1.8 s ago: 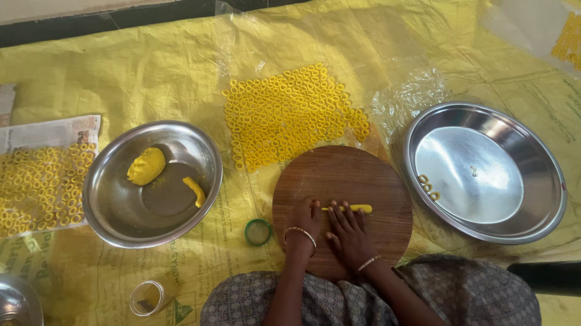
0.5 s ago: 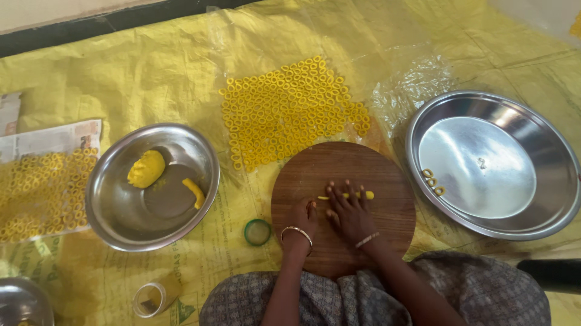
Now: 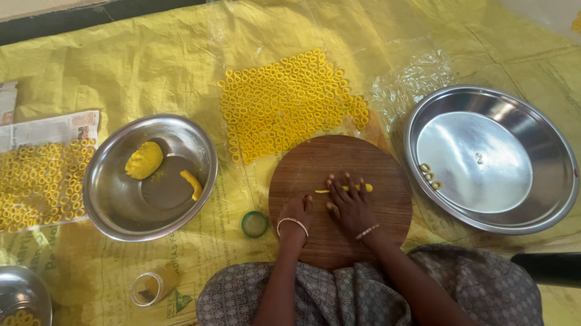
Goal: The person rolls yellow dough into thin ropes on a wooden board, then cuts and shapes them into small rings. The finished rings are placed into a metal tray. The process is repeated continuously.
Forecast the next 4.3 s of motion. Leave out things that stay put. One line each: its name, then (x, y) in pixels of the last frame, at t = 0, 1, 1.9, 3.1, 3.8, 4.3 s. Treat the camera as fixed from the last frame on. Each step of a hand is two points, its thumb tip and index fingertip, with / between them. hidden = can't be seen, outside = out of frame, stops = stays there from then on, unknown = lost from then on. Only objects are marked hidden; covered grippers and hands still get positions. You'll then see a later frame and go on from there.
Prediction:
yellow dough rope: (347, 188) (350, 187) (350, 190) (352, 187) (355, 196) (353, 196)
left hand: (310, 197)/(308, 198) (311, 197)/(308, 201) (310, 197)/(308, 199) (310, 197)/(308, 205) (314, 200)/(312, 203) (311, 199)/(309, 210)
right hand: (330, 205)/(330, 181) (333, 203)/(334, 179) (337, 213)/(339, 188) (339, 199)/(345, 174) (348, 220)/(353, 193) (348, 221)/(353, 194)

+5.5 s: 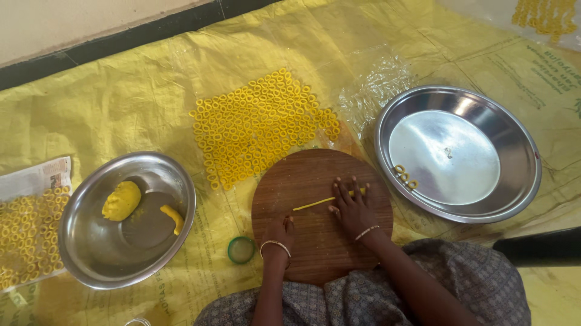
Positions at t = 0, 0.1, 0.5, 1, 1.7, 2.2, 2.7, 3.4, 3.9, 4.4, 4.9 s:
yellow dough rope: (332, 198) (332, 199) (332, 198) (334, 197) (336, 203) (338, 203) (337, 200) (340, 208) (344, 199) stops
left hand: (291, 219)/(290, 219) (291, 217)/(290, 217) (290, 217)/(288, 216) (289, 218)/(288, 219) (289, 219)/(289, 221) (291, 219)/(289, 221) (290, 219)/(289, 218) (290, 220)/(289, 224) (299, 216)/(296, 207) (315, 214)/(314, 213) (314, 208)/(314, 213)
right hand: (331, 207)/(336, 183) (332, 212)/(335, 187) (334, 206)/(337, 182) (335, 206)/(341, 183) (337, 223)/(344, 195) (342, 223)/(349, 195) (343, 217)/(348, 190) (353, 231)/(357, 205) (362, 215)/(361, 209) (326, 228)/(328, 216) (329, 223)/(325, 219)

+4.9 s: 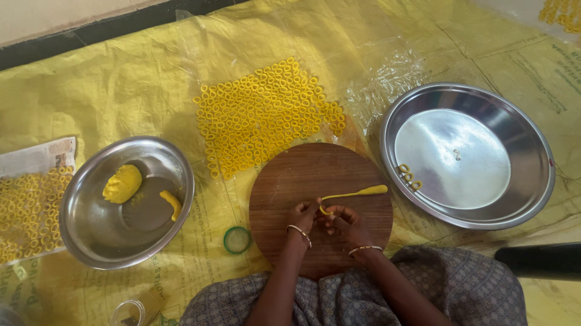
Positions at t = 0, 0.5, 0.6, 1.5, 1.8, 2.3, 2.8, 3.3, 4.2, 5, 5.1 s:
yellow dough rope: (352, 194) (359, 197) (359, 196) (358, 195) (359, 194) (361, 194) (357, 195) (356, 193) (363, 193) (371, 191) (371, 191)
teardrop-shaped yellow dough ring: hidden (328, 211) (327, 209) (322, 206) (316, 207) (308, 208) stops
left hand: (319, 199)/(318, 205) (322, 206)/(323, 205) (322, 205)/(323, 205) (321, 210)/(314, 198) (316, 212)/(312, 205) (303, 207)/(301, 207) (298, 207)/(301, 202) (328, 206)/(325, 202) (342, 198)/(338, 199) (344, 200)/(345, 198) (346, 200)/(347, 198)
right hand: (332, 216)/(328, 212) (335, 209)/(335, 203) (334, 209)/(334, 203) (334, 216)/(323, 199) (328, 214)/(327, 205) (342, 208)/(338, 201) (349, 205)/(345, 201) (353, 206)/(348, 203) (357, 207)/(353, 204) (354, 203)/(354, 197) (354, 203)/(353, 199)

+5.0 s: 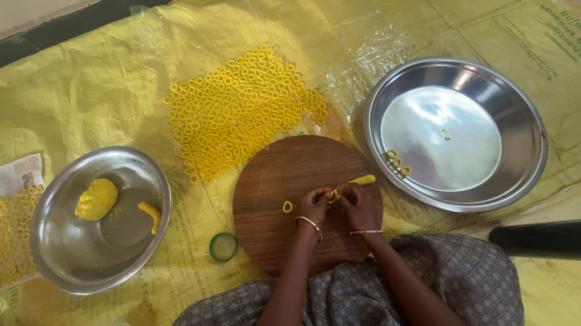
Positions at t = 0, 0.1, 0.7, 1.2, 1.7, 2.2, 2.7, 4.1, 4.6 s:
yellow dough rope: (355, 182) (356, 182) (361, 182) (361, 182) (350, 185) (351, 185) (349, 185) (319, 200) (322, 208)
round yellow dough ring: (332, 197) (333, 197) (330, 195) (323, 196) (315, 198) (315, 197) (266, 190) (257, 191) (257, 191)
left hand: (328, 194)/(330, 190) (330, 193)/(331, 190) (332, 195)/(328, 193) (320, 197)/(317, 195) (314, 195)/(312, 196) (310, 201)/(312, 193) (264, 187)/(260, 185) (246, 202)/(234, 190) (243, 200)/(242, 193)
right hand: (338, 196)/(338, 190) (337, 196)/(336, 192) (343, 201)/(334, 189) (336, 200)/(337, 195) (365, 185)/(364, 180) (368, 188)/(362, 174) (364, 189)/(362, 176) (307, 226)/(303, 198) (315, 235)/(312, 207)

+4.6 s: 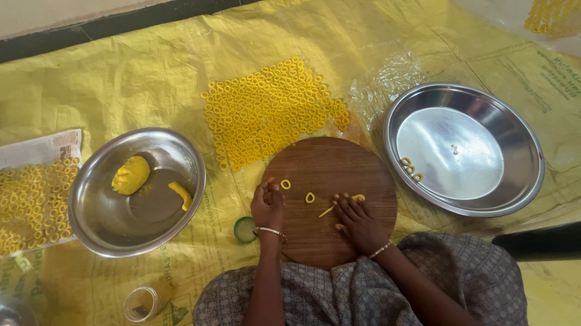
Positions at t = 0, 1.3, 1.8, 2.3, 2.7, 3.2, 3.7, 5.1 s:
left hand: (277, 186)/(274, 180) (280, 183)/(279, 181) (283, 184)/(282, 180) (281, 186)/(282, 182) (282, 186)/(283, 183) stops
right hand: (336, 227)/(335, 200) (337, 226)/(340, 200) (338, 228)/(342, 200) (338, 228)/(344, 199) (341, 225)/(346, 197) (345, 223)/(349, 195) (347, 223)/(352, 195) (344, 208)/(351, 181)

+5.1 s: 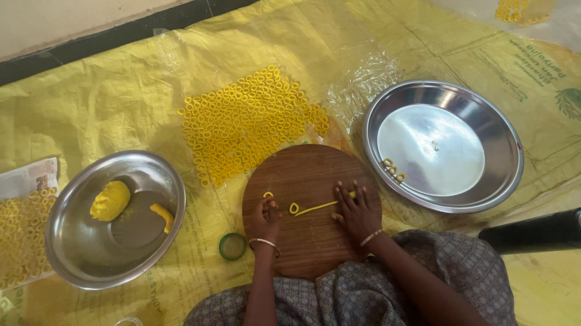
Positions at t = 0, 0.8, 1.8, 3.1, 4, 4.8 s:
yellow dough rope: (331, 203) (335, 211) (344, 199) (352, 198) stops
small yellow dough ring: hidden hidden hidden (329, 209) (326, 214) (312, 212)
left hand: (273, 201)/(273, 197) (278, 202)/(277, 198) (304, 227)/(305, 207) (319, 207)/(320, 206) (326, 209)/(325, 207) (312, 209)/(312, 205)
right hand: (333, 214)/(337, 187) (345, 229)/(347, 201) (369, 198)/(363, 181) (339, 211)/(335, 202) (337, 210)/(334, 202) (329, 216)/(330, 213)

